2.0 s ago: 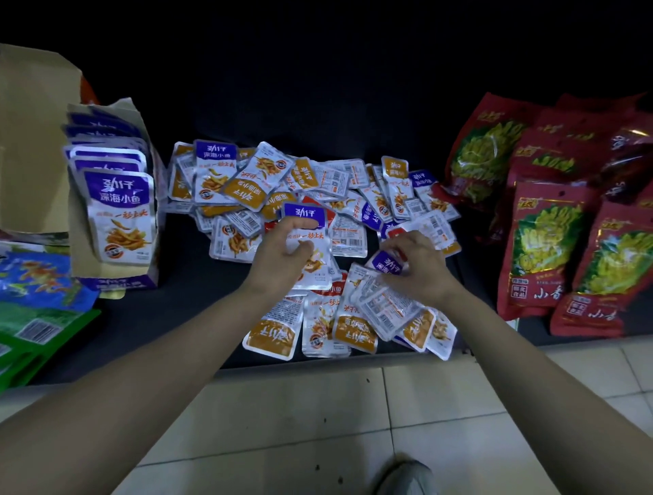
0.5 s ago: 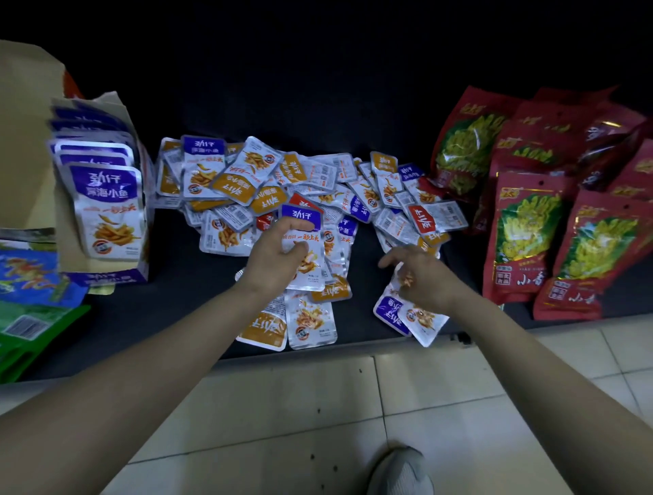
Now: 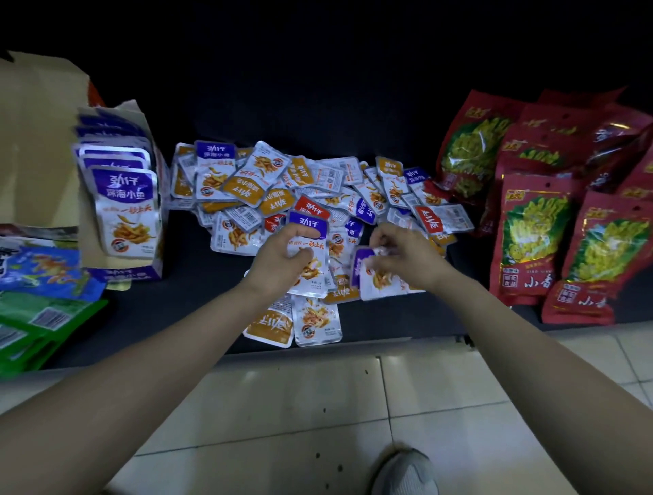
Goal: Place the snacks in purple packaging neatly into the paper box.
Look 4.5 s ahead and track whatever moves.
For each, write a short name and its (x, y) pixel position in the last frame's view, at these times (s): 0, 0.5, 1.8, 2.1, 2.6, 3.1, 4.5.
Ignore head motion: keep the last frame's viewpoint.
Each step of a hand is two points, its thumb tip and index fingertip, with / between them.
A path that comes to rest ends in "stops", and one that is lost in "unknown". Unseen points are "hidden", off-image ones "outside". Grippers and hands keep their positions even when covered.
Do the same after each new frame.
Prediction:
stack of purple snack packets: (309, 253) (277, 258) (286, 238) (287, 248) (278, 246) (280, 244) (282, 235)
purple snack packet: (375, 272) (300, 237) (283, 235) (284, 245) (274, 243) (276, 242) hidden
orange snack packet: (392, 279) (331, 254) (303, 224) stops
purple snack packet: hidden hidden hidden hidden hidden (353, 251) (282, 235)
left hand: (311, 246)/(319, 233) (288, 229)/(279, 244) (281, 226)/(289, 218) (283, 237)/(292, 229) (275, 235)/(283, 227) (277, 236)/(286, 228) (277, 230)/(279, 218)
right hand: (366, 262)/(374, 250) (337, 218)/(339, 212) (361, 237)/(371, 244) (336, 237)/(338, 237) (329, 234)/(328, 229) (353, 228)/(353, 228) (363, 225)/(349, 212)

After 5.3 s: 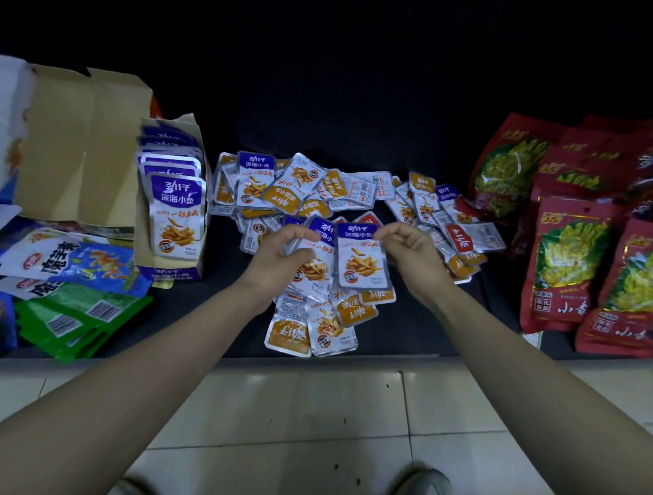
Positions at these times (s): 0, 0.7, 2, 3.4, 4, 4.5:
stack of purple snack packets: (314, 257) (276, 231) (171, 220) (172, 234) stops
purple snack packet: (361, 255) (277, 231) (171, 220) (172, 234) stops
purple snack packet: (455, 204) (455, 204) (455, 204) (455, 204) (455, 204) (432, 221)
left hand: (313, 246)/(320, 236) (259, 231)/(256, 191) (163, 234)/(129, 177) (336, 258)/(324, 229) (398, 249)/(413, 226) (402, 270)/(404, 256)
right hand: (380, 240)/(371, 239) (272, 217)/(268, 210) (160, 232)/(194, 176) (417, 239)/(433, 214) (437, 220)/(451, 214) (421, 235)/(442, 218)

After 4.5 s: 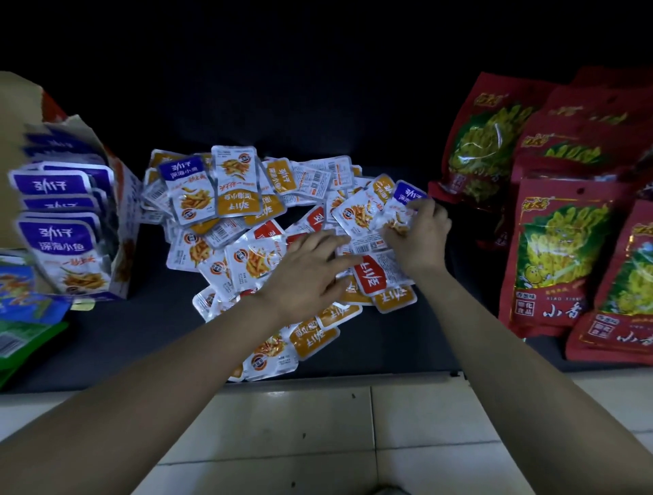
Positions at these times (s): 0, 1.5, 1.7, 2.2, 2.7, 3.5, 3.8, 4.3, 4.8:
purple snack packet: (189, 189) (196, 276) (192, 270) (197, 265) (185, 227) hidden hidden hidden hidden
purple snack packet: (399, 211) (228, 237) (235, 231) (255, 230) (206, 232) (74, 236) (83, 250) (89, 256) (109, 222)
paper box of purple packets: (78, 214) (78, 214) (78, 214) (78, 214) (78, 214) (78, 214) (78, 214) (84, 216) (107, 190)
left hand: (350, 277)/(359, 257) (165, 271)/(167, 271) (160, 265)/(161, 264) (161, 263)/(166, 256) (175, 248)/(162, 220) (29, 271)/(18, 253) (43, 264)/(26, 252) (48, 268)/(19, 225) (63, 242)/(46, 202)
right hand: (384, 230)/(409, 208) (233, 257)/(235, 255) (248, 259)/(247, 260) (259, 237)/(266, 225) (203, 256)/(216, 235) (63, 254)/(75, 249) (81, 269)/(92, 257) (80, 256)/(84, 201) (98, 240)/(109, 219)

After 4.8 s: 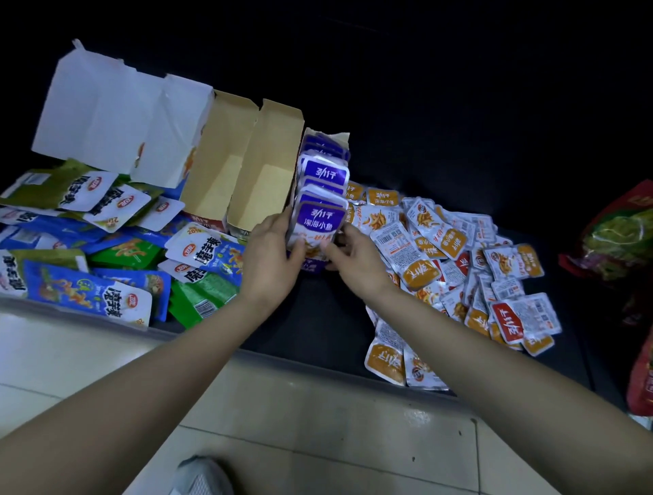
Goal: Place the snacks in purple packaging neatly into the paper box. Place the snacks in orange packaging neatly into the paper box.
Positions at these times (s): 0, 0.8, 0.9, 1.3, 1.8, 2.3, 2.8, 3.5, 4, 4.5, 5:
purple snack packet: (314, 227) (301, 213) (301, 204) (299, 215) stops
paper box of purple packets: (319, 202) (311, 187) (313, 184) (308, 189) stops
stack of orange snack packets: hidden hidden hidden hidden hidden (419, 256) (376, 266) (381, 264) (395, 287) (374, 269) (373, 271)
orange snack packet: hidden hidden hidden (439, 228) (439, 228) (439, 228) (428, 234) (434, 294) (401, 283) (374, 269) (373, 271)
orange snack packet: hidden hidden hidden hidden hidden hidden hidden (440, 235) (440, 235) (432, 229) (440, 272)
left hand: (298, 236)/(291, 203) (294, 236)/(281, 203) (324, 247)/(328, 226) (392, 301)/(398, 277) (395, 301)/(387, 280) (418, 257)/(412, 261) (369, 256)/(394, 252) (391, 239)/(403, 247) (399, 288)/(416, 260) (376, 264)/(390, 249) (368, 260)/(388, 250)
right hand: (320, 240)/(323, 225) (336, 228)/(342, 203) (371, 237)/(368, 219) (432, 317)/(431, 280) (412, 276)/(432, 260) (452, 243)/(432, 256) (432, 251)/(440, 242) (442, 277)/(435, 274) (423, 274)/(419, 256) (420, 257)/(441, 243) (455, 247)/(450, 252)

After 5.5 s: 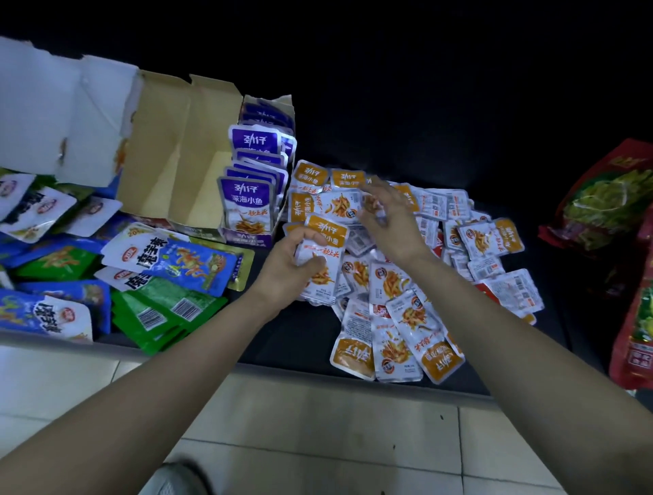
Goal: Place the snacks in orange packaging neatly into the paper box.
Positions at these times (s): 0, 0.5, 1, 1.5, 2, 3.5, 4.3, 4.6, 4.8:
stack of orange snack packets: (320, 258) (319, 256) (348, 247) (337, 263) (323, 260) (310, 263) (296, 280) (310, 279) (323, 277)
orange snack packet: (331, 206) (356, 225) (350, 249) (339, 265) (324, 262) (311, 266) (296, 285) (310, 283) (324, 282)
orange snack packet: (355, 341) (355, 341) (355, 341) (355, 341) (355, 341) (355, 341) (375, 303) (409, 253) (370, 255)
left hand: (325, 255)/(327, 246) (320, 252)/(324, 241) (354, 247)/(344, 229) (335, 266)/(327, 219) (322, 262)/(342, 252) (311, 261)/(329, 256) (297, 277)/(314, 271) (312, 275)/(328, 268) (331, 253)/(342, 257)
right hand: (359, 209)/(359, 189) (358, 245)/(369, 212) (364, 257)/(361, 257) (394, 277)/(401, 268) (393, 252)/(381, 234) (400, 284)/(401, 253) (385, 277)/(387, 269) (424, 240)/(423, 242) (390, 240)/(393, 245)

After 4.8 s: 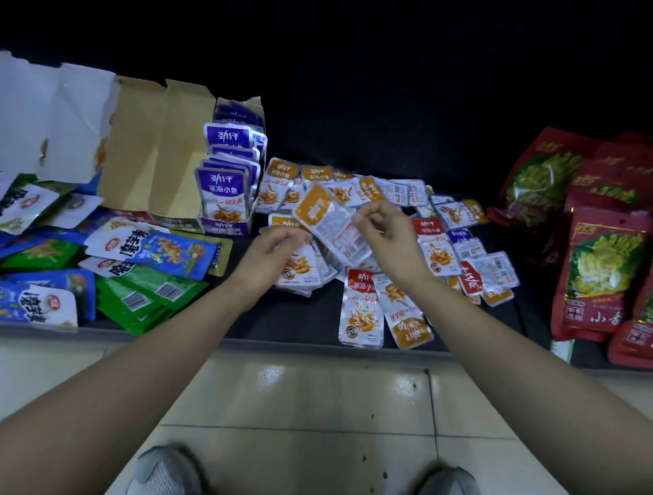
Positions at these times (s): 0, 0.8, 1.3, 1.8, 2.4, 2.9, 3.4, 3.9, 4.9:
stack of orange snack packets: (296, 255) (314, 244) (277, 216) (258, 208) (192, 109) (191, 157) (193, 176) (189, 175) (169, 182)
orange snack packet: (333, 225) (319, 241) (270, 223) (238, 214) (163, 122) (179, 169) (183, 179) (181, 177) (166, 186)
left hand: (302, 233)/(312, 237) (315, 241)/(311, 231) (265, 232)/(215, 165) (245, 226)/(245, 207) (141, 157)/(130, 132) (165, 176)/(155, 134) (169, 192)/(157, 159) (143, 198)/(145, 198) (137, 203)/(143, 198)
right hand: (353, 217)/(355, 221) (322, 246)/(323, 243) (282, 232)/(273, 200) (246, 187)/(255, 183) (180, 111)/(195, 107) (186, 153)/(197, 131) (202, 152)/(203, 140) (199, 149)/(200, 137) (171, 158)/(169, 148)

